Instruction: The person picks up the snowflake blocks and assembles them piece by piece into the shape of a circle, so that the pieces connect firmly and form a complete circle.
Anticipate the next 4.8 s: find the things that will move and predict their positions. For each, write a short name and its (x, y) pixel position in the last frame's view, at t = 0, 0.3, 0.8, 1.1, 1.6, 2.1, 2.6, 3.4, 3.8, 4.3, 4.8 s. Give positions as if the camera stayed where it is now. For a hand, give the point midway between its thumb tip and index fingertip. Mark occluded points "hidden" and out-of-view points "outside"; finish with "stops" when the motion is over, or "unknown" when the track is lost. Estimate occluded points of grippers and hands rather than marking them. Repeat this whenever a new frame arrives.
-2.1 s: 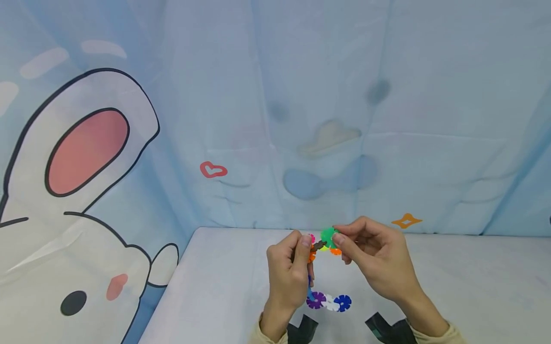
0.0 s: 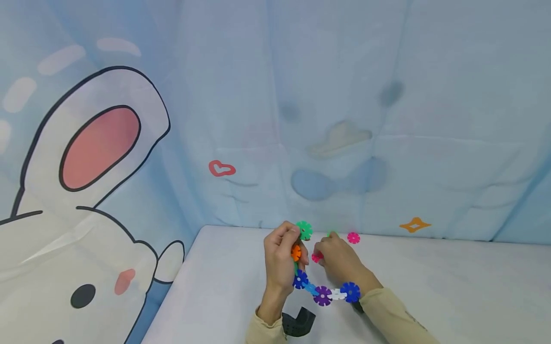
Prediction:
multicolored snowflake block chain: (300, 279) (302, 281) (305, 282) (308, 286) (314, 291) (316, 292) (306, 283) (309, 286) (311, 289) (310, 289) (315, 295)
green snowflake block: (304, 230) (307, 232) (310, 233) (315, 235) (322, 239) (324, 240) (299, 233) (307, 234) (311, 237) (310, 236) (316, 240)
pink snowflake block: (317, 257) (318, 258) (333, 233) (342, 230) (340, 238) (339, 241) (312, 227) (318, 230) (323, 233) (323, 232) (331, 238)
yellow snowflake block: (332, 248) (332, 248) (332, 248) (332, 248) (332, 248) (332, 248) (332, 248) (333, 263) (335, 274) (349, 232) (348, 234)
left hand: (314, 233) (318, 234) (322, 234) (326, 237) (333, 239) (334, 242) (313, 236) (320, 236) (324, 238) (323, 237) (328, 240)
right hand: (331, 257) (331, 257) (345, 234) (357, 230) (356, 239) (354, 242) (347, 231) (347, 268) (346, 270) (354, 229) (363, 226)

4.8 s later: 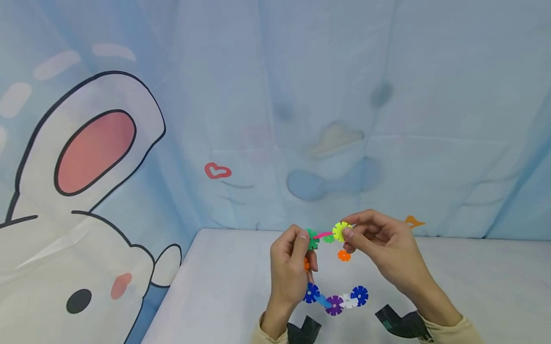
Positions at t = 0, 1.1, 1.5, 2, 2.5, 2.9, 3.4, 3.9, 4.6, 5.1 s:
multicolored snowflake block chain: (312, 293) (314, 295) (315, 294) (307, 292) (310, 292) (313, 294) (315, 294) (315, 297) (323, 297) (329, 302)
green snowflake block: (312, 239) (312, 243) (313, 246) (296, 246) (297, 245) (300, 248) (302, 249) (301, 250) (302, 252) (311, 257)
pink snowflake block: (324, 235) (322, 241) (323, 240) (301, 235) (300, 235) (304, 238) (308, 236) (308, 236) (308, 236) hidden
yellow snowflake block: (341, 231) (334, 237) (333, 235) (309, 227) (309, 227) (312, 229) (313, 228) (314, 229) (312, 229) (320, 234)
light green snowflake block: (328, 239) (328, 239) (328, 239) (328, 239) (330, 250) (332, 255) (337, 257) (336, 222) (330, 229) (330, 234)
left hand: (323, 239) (324, 243) (332, 234) (313, 229) (313, 230) (316, 231) (322, 230) (322, 230) (323, 230) (332, 235)
right hand: (357, 225) (351, 235) (348, 230) (353, 229) (342, 253) (343, 254) (348, 257) (349, 223) (349, 233) (353, 232)

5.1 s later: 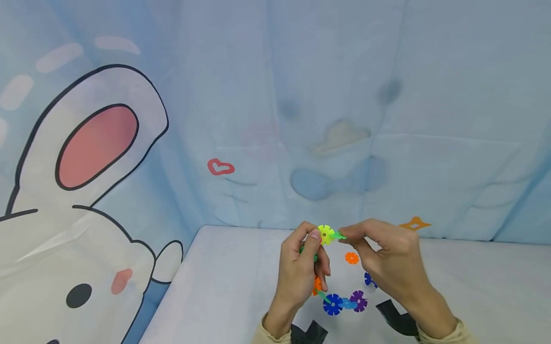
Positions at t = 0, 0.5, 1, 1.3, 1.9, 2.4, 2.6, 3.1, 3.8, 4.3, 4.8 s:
multicolored snowflake block chain: (332, 304) (329, 302) (329, 302) (330, 303) (329, 300) (330, 302) (329, 302) (331, 307) (340, 301) (345, 305) (347, 301)
green snowflake block: (314, 257) (306, 257) (305, 258) (306, 259) (306, 259) hidden hidden hidden (302, 266) (303, 272) (307, 274)
yellow snowflake block: (325, 234) (313, 235) (313, 234) (314, 235) (313, 234) (318, 239) (321, 241) (315, 241) (300, 240) (300, 245) (304, 248)
light green snowflake block: (337, 236) (329, 233) (327, 233) (329, 234) (327, 234) (335, 238) (336, 242) (331, 243) (310, 230) (308, 236) (314, 237)
orange snowflake block: (351, 258) (351, 258) (351, 258) (351, 260) (349, 228) (349, 237) (349, 239) (344, 240) (318, 223) (316, 227) (319, 228)
pink snowflake block: (353, 237) (353, 237) (353, 237) (353, 237) (353, 237) (353, 237) (353, 237) (353, 237) (353, 237) (356, 248) (360, 258)
left hand: (336, 236) (325, 238) (325, 237) (327, 237) (325, 236) (331, 242) (333, 244) (336, 240) (317, 228) (318, 230) (326, 233)
right hand: (358, 233) (359, 229) (364, 258) (365, 257) (365, 224) (367, 233) (366, 237) (361, 237) (363, 241) (365, 257) (373, 255)

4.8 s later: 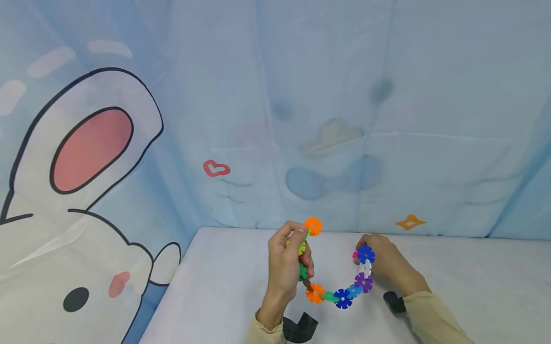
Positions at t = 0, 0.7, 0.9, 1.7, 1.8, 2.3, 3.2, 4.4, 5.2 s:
multicolored snowflake block chain: (343, 298) (346, 302) (347, 303) (355, 304) (358, 306) (356, 305) (352, 275) (360, 279) (357, 284)
green snowflake block: (303, 272) (306, 275) (307, 276) (315, 280) (317, 282) (315, 281) (304, 275) (305, 284) (306, 284)
yellow snowflake block: (300, 247) (304, 248) (305, 249) (311, 252) (312, 254) (310, 253) (294, 253) (291, 262) (294, 260)
light green snowflake block: (307, 235) (310, 238) (311, 238) (317, 240) (319, 241) (316, 240) (294, 239) (304, 251) (305, 248)
orange snowflake block: (313, 226) (318, 228) (318, 228) (322, 230) (323, 232) (321, 233) (297, 226) (309, 241) (311, 240)
pink snowflake block: (356, 255) (347, 220) (343, 225) (339, 230) (341, 231) (339, 231) (315, 221) (332, 237) (332, 238)
left hand: (322, 232) (326, 231) (327, 233) (332, 235) (334, 235) (332, 235) (308, 233) (320, 241) (322, 241)
right hand: (370, 252) (364, 222) (359, 225) (355, 229) (354, 230) (352, 227) (358, 224) (363, 237) (361, 241)

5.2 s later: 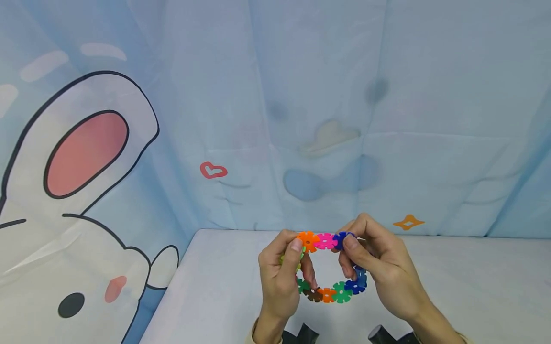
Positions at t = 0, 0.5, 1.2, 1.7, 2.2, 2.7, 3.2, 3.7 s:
multicolored snowflake block chain: (355, 286) (350, 288) (351, 280) (354, 266) (354, 270) (354, 287) (354, 287) (350, 291)
green snowflake block: (303, 287) (302, 286) (301, 278) (308, 255) (318, 259) (324, 264) stops
pink snowflake block: hidden hidden (295, 268) (306, 245) (316, 249) (327, 256) stops
yellow snowflake block: (291, 262) (290, 261) (292, 252) (306, 231) (315, 237) (331, 249) (331, 250) (337, 250)
light green snowflake block: (302, 250) (301, 250) (300, 241) (314, 224) (323, 231) (340, 247) (340, 247) (346, 251)
orange snowflake block: (308, 242) (308, 242) (310, 231) (324, 216) (332, 226) (349, 247) (349, 248) (356, 253)
pink snowflake block: (325, 241) (324, 244) (326, 231) (338, 218) (342, 230) (357, 252) (358, 253) (363, 260)
left hand: (319, 243) (318, 244) (302, 232) (318, 236) (332, 244) (333, 260) stops
right hand: (358, 242) (353, 244) (353, 227) (364, 216) (368, 232) (384, 258) (391, 251) (391, 261)

